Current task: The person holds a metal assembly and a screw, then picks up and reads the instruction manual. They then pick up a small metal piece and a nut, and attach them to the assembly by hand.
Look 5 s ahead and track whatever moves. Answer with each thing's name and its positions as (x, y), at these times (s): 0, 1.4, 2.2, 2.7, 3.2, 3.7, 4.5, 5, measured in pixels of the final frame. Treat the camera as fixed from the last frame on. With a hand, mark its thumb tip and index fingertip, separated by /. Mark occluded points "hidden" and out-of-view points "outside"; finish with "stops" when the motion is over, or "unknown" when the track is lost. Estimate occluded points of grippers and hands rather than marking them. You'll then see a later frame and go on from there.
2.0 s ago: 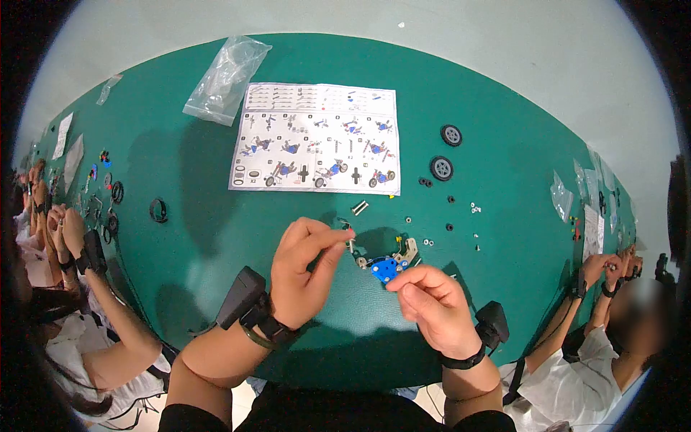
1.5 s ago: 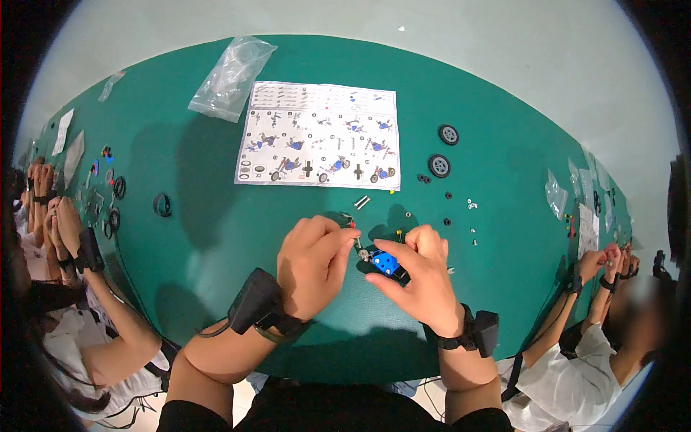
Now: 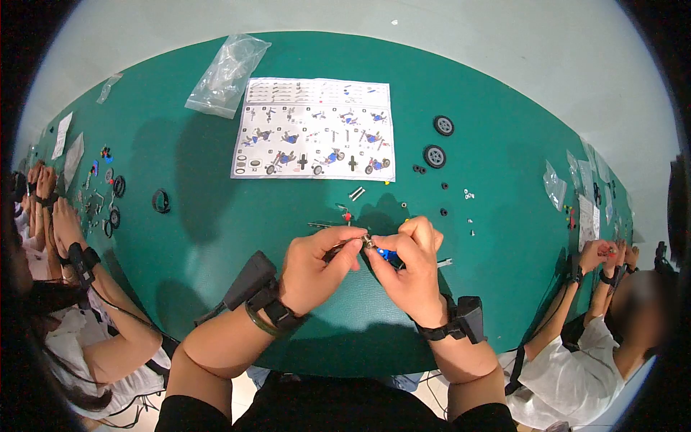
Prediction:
small silver metal bracket: (366, 240) (373, 250) (376, 252) (376, 251) (377, 251) (377, 253) (365, 247) (362, 238)
left hand: (356, 246)/(364, 233) (362, 257)/(365, 249) (368, 259)/(368, 253) (366, 258)/(370, 245) (367, 260)/(370, 248) (368, 260)/(371, 246) (355, 249)/(360, 240) (353, 241)/(352, 231)

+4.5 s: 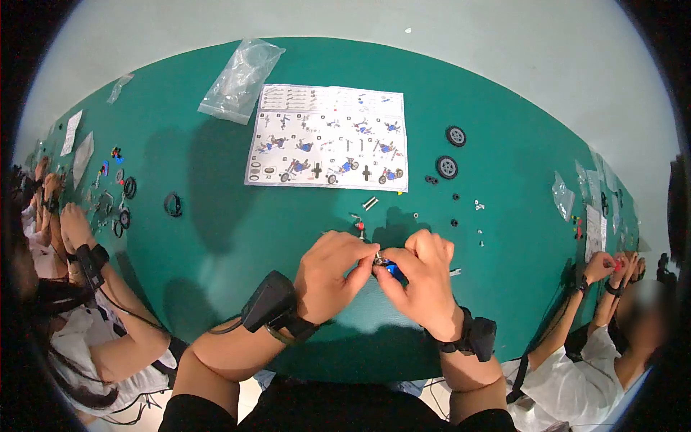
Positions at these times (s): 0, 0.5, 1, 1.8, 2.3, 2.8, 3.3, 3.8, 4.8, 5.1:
blue and silver metal assembly: (393, 268) (398, 265) (401, 266) (399, 271) (398, 272) (400, 268) (397, 280) (399, 285) (400, 279) (398, 278)
small silver metal bracket: (378, 257) (375, 248) (382, 259) (384, 265) (385, 268) (390, 266) (392, 271) (394, 276) (393, 271) (390, 271)
left hand: (368, 259)/(374, 250) (366, 250)/(365, 241) (375, 265)/(374, 258) (374, 268)/(376, 261) (375, 268)/(377, 262) (381, 272)/(384, 265) (380, 278)/(391, 268) (382, 281)/(389, 275) (384, 283)/(379, 273) (384, 284)/(379, 275)
right hand: (379, 274)/(387, 258) (380, 268)/(391, 255) (383, 271)/(394, 256) (385, 282)/(389, 256) (385, 281)/(388, 257) (389, 277)/(392, 259) (397, 272)/(397, 264) (400, 270)/(398, 266) (405, 268)/(405, 261) (399, 273)/(400, 265)

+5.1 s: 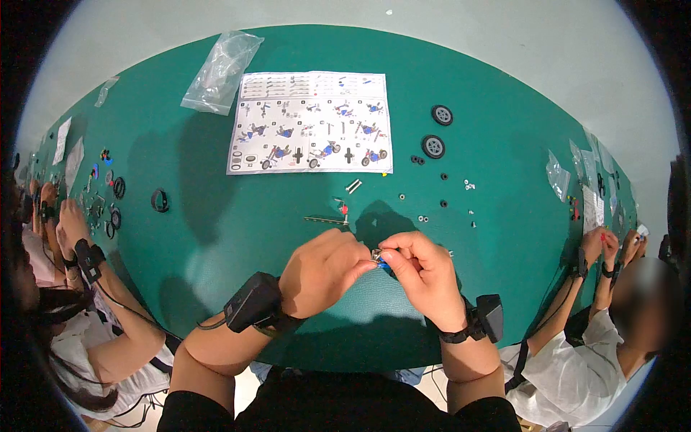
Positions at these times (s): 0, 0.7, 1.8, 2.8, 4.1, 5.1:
left hand: (370, 269)/(363, 260) (372, 270)/(368, 263) (373, 272)/(373, 261) (367, 258)/(371, 244) (360, 257)/(362, 251) (362, 265)/(368, 251)
right hand: (384, 257)/(386, 248) (386, 254)/(384, 249) (386, 257)/(385, 253) (380, 272)/(380, 251) (376, 267)/(376, 246) (374, 272)/(377, 253)

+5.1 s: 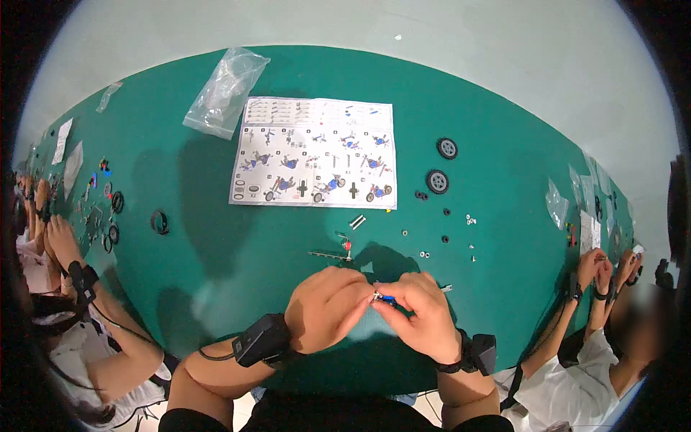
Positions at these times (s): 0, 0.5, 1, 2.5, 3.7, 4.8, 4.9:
blue and silver metal assembly: (389, 299) (385, 295) (383, 301) (376, 290) (367, 287) (363, 275) (363, 275)
left hand: (365, 301)/(372, 290) (361, 302)/(376, 283) (361, 302)/(371, 284) (356, 288)/(368, 275) (356, 286)/(366, 274) (365, 294)/(373, 291) (366, 296)/(375, 288)
right hand: (376, 308)/(380, 291) (373, 308)/(378, 289) (372, 308)/(377, 297) (395, 279)/(383, 279) (386, 301)/(382, 293) (375, 304)/(375, 296) (375, 304)/(375, 296)

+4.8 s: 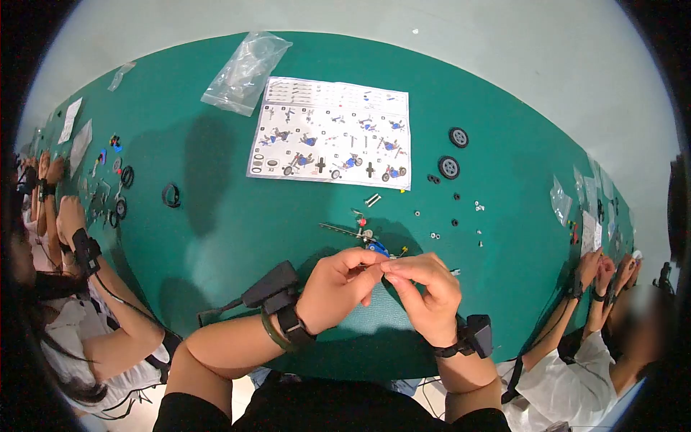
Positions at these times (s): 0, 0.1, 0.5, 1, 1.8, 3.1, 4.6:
right hand: (390, 278)/(391, 268) (391, 278)/(392, 269) (391, 281)/(393, 274) (391, 277)/(397, 266) (389, 281)/(392, 271) (388, 284)/(385, 273) (384, 296)/(384, 276)

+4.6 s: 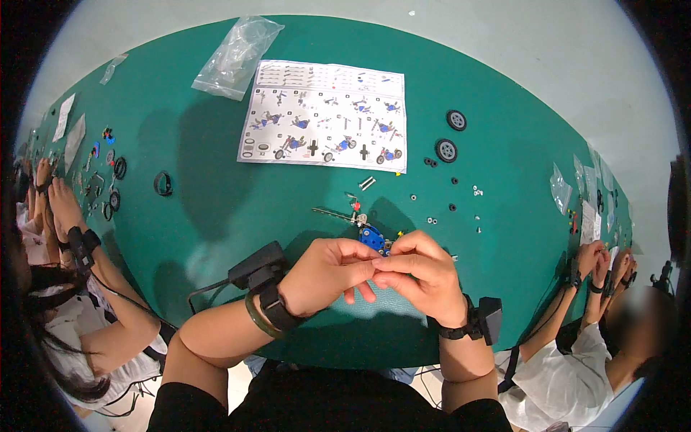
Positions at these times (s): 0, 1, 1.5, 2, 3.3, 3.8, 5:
left hand: (376, 266)/(383, 265) (376, 255)/(382, 257) (375, 254)/(381, 255) (376, 254)/(382, 254) (372, 251)/(382, 249) (373, 252)/(386, 247) (375, 255)/(388, 250)
right hand: (378, 283)/(378, 262) (380, 282)/(380, 254) (380, 281)/(386, 251) (379, 279)/(386, 240) (382, 272)/(387, 243) (388, 264)/(392, 249) (384, 267)/(389, 252)

